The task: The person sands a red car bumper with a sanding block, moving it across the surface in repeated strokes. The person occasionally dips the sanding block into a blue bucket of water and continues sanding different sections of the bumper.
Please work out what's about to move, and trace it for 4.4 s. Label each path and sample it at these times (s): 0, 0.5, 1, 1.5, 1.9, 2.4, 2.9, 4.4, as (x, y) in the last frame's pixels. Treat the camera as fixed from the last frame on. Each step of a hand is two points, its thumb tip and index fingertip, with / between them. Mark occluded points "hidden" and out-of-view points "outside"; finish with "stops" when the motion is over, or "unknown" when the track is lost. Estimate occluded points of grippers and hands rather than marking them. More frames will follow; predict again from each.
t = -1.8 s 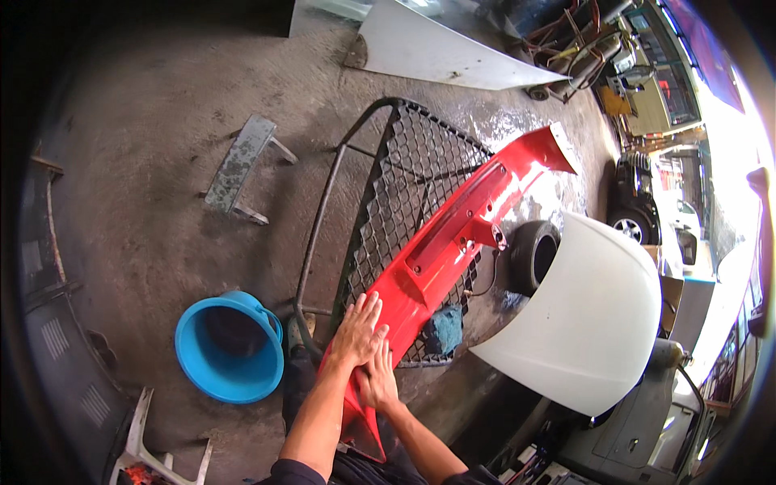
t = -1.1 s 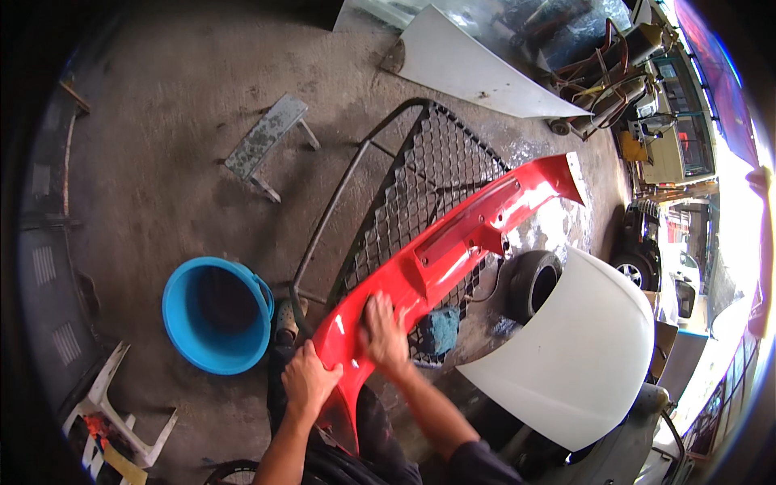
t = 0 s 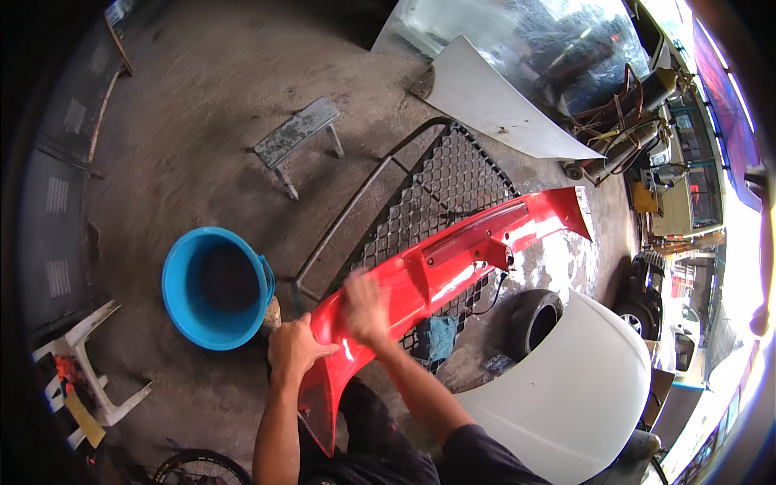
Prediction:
red car spoiler (bumper): (458, 251) (464, 257) (458, 256) (457, 256) (455, 254) (459, 256) (462, 259) (440, 249)
dark sanding block: (348, 303) (370, 303) (338, 312) (327, 390) (327, 365) (334, 303) (325, 309) (344, 333)
left hand: (334, 349)/(306, 327) (335, 354)/(302, 318) (312, 316)/(304, 325) (308, 317)/(304, 332) (310, 316)/(304, 334) (307, 314)/(299, 334) (308, 315)/(299, 320) (312, 328)/(316, 325)
right hand: (351, 309)/(357, 276) (359, 314)/(369, 283) (315, 347)/(327, 318) (316, 369)/(319, 338) (321, 353)/(328, 323) (323, 329)/(331, 302) (324, 327)/(337, 300) (343, 330)/(352, 300)

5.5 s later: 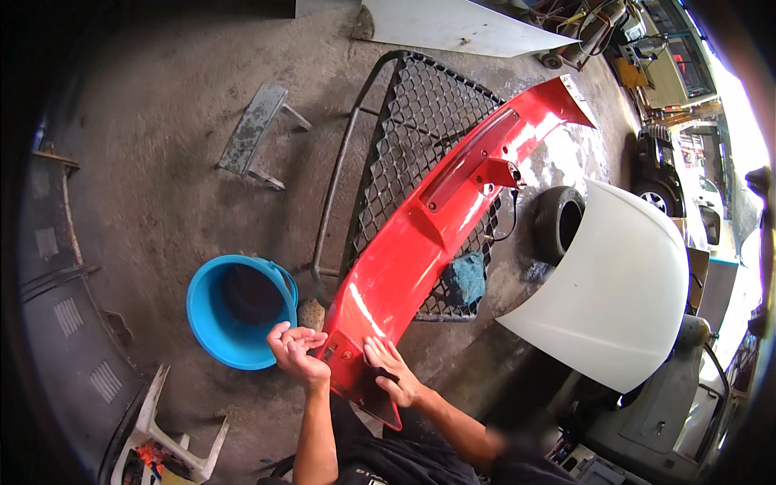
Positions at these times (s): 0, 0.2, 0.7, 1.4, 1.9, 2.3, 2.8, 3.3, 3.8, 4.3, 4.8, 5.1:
red car spoiler (bumper): (458, 190) (462, 192) (463, 187) (466, 192) (468, 190) (470, 177) (463, 173) (464, 176) (467, 180) stops
dark sanding block: (382, 371) (351, 343) (371, 375) (369, 364) (383, 375) (383, 402) (376, 401) (369, 357) (375, 359) (376, 345) (377, 330) (413, 281)
left hand: (287, 339)/(285, 319) (288, 335)/(286, 315) (281, 329)/(282, 311) (300, 322)/(303, 313) (340, 303)/(318, 298) (333, 300)/(316, 299) (320, 296)/(307, 300) (333, 307)/(318, 308) (338, 317)/(323, 316) stops
right hand: (366, 363)/(353, 324) (358, 362)/(342, 321) (362, 378)/(356, 338) (371, 378)/(366, 344) (383, 392)/(383, 366) (379, 407)/(376, 379) (372, 400)/(376, 373) (368, 376)/(372, 347) (371, 355)/(389, 336) (404, 337)/(430, 324) (369, 320)/(397, 308) (391, 293)/(421, 282)

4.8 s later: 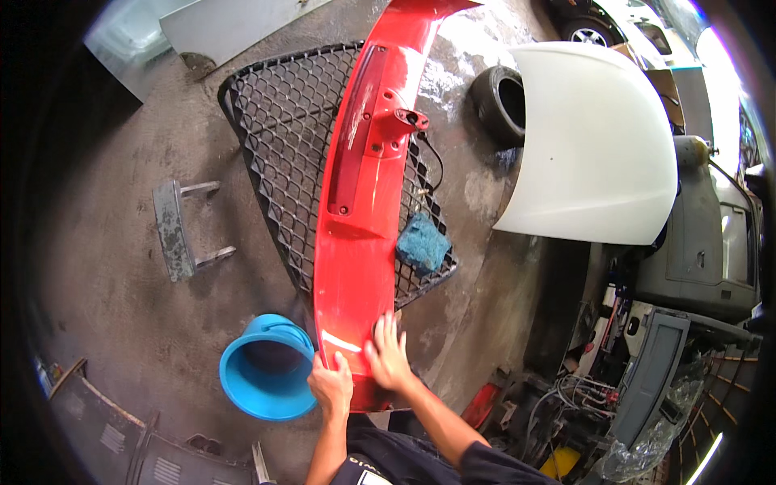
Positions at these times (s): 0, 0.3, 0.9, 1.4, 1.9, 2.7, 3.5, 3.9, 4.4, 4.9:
red car spoiler (bumper): (369, 158) (369, 159) (368, 156) (368, 156) (370, 157) (366, 152) (374, 149) (379, 143) (372, 159) (372, 159)
dark sanding block: (375, 338) (379, 278) (368, 282) (376, 247) (385, 211) (361, 233) (515, 393) (542, 351) (551, 318) (559, 318)
blue cloth: (422, 244) (422, 244) (422, 244) (422, 244) (422, 244) (422, 244) (422, 244) (422, 244) (422, 244) (401, 234)
left hand: (337, 353)/(328, 354) (338, 355)/(326, 354) (341, 354)/(323, 351) (339, 355)/(322, 351) (336, 356)/(327, 354) (336, 354)/(326, 355) (337, 341)/(305, 335) (356, 349)/(327, 336) (415, 310)/(405, 299) (418, 236)/(413, 228)
right hand: (362, 336)/(381, 308) (366, 302)/(387, 274) (359, 298)/(376, 266) (362, 226)/(388, 206) (352, 225)/(367, 193) (362, 248)/(360, 215) (513, 404)/(510, 385) (542, 363)/(542, 345) (556, 326)/(549, 314) (560, 322)/(556, 318)

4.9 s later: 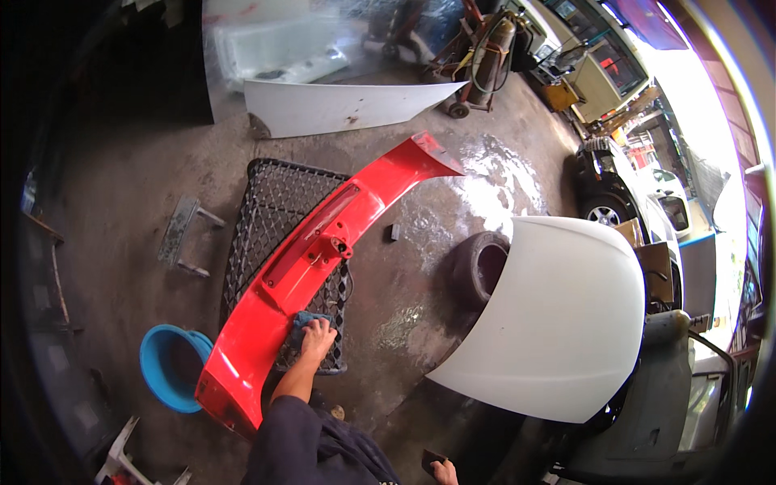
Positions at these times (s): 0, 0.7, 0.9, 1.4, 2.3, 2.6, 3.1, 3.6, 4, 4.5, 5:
dark sanding block: (433, 462) (421, 449) (404, 454) (354, 457) hidden hidden outside (417, 464) (475, 417) (492, 344) (492, 275)
blue cloth: (309, 326) (296, 399) (259, 459) (180, 398) hidden hidden (154, 408) (156, 342) (242, 185) (323, 159) (349, 172)
left hand: (326, 337)/(327, 330) (257, 396)/(284, 384) (231, 473)/(253, 443) (180, 433)/(188, 430) (216, 374)/(208, 362) (209, 379)/(200, 364) (136, 404)/(149, 395) (142, 341)/(159, 303) (247, 185)/(249, 157) (328, 163)/(319, 144) (353, 176)/(337, 164)
right hand: (430, 464)/(431, 461) (420, 452)/(419, 446) (405, 457)/(406, 452) (354, 458)/(353, 453) (349, 477)/(351, 477) (348, 484)/(350, 483) outside (419, 462)/(413, 461) (475, 418)/(471, 414) (495, 343)/(491, 342) (496, 276)/(492, 279)

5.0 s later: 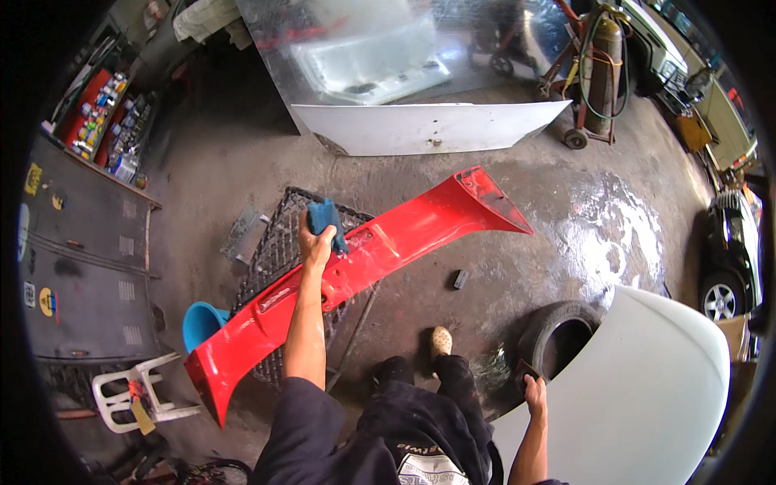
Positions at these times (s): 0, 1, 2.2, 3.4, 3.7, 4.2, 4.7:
dark sanding block: (526, 375) (468, 279) (434, 266) (369, 268) (365, 270) (386, 235) (375, 235)
blue cloth: (325, 223) (307, 260) (277, 242) stops
left hand: (331, 228)/(317, 212) (309, 261)/(301, 256) (286, 259)/(272, 238) (307, 276)/(292, 264) stops
right hand: (528, 378)/(525, 379) (469, 285)/(468, 270) (435, 273)/(433, 255) (359, 279)/(359, 257) (356, 285)/(354, 261) (373, 248)/(388, 227) (368, 248)/(375, 227)

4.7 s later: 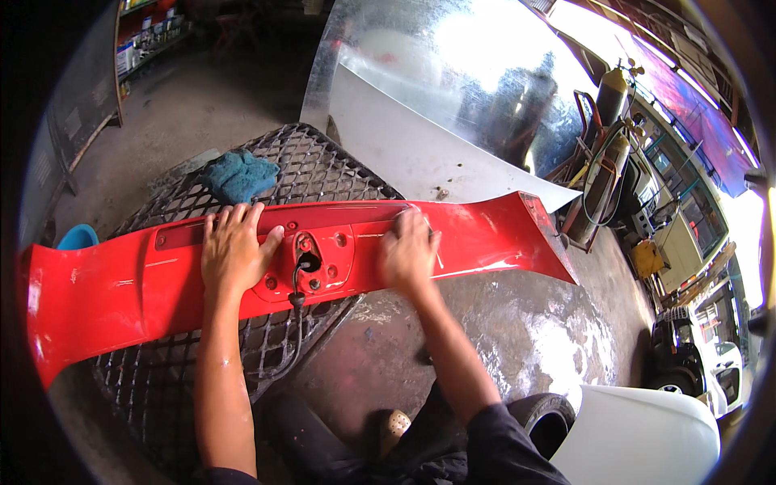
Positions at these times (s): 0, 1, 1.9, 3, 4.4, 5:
dark sanding block: (404, 224) (429, 239) (443, 256) (358, 271) (348, 224) (330, 229)
right hand: (384, 239)/(408, 213) (384, 257)/(421, 241) (386, 277)/(419, 265) (368, 279)/(405, 251) (337, 277)/(356, 231) (330, 284)/(338, 235)

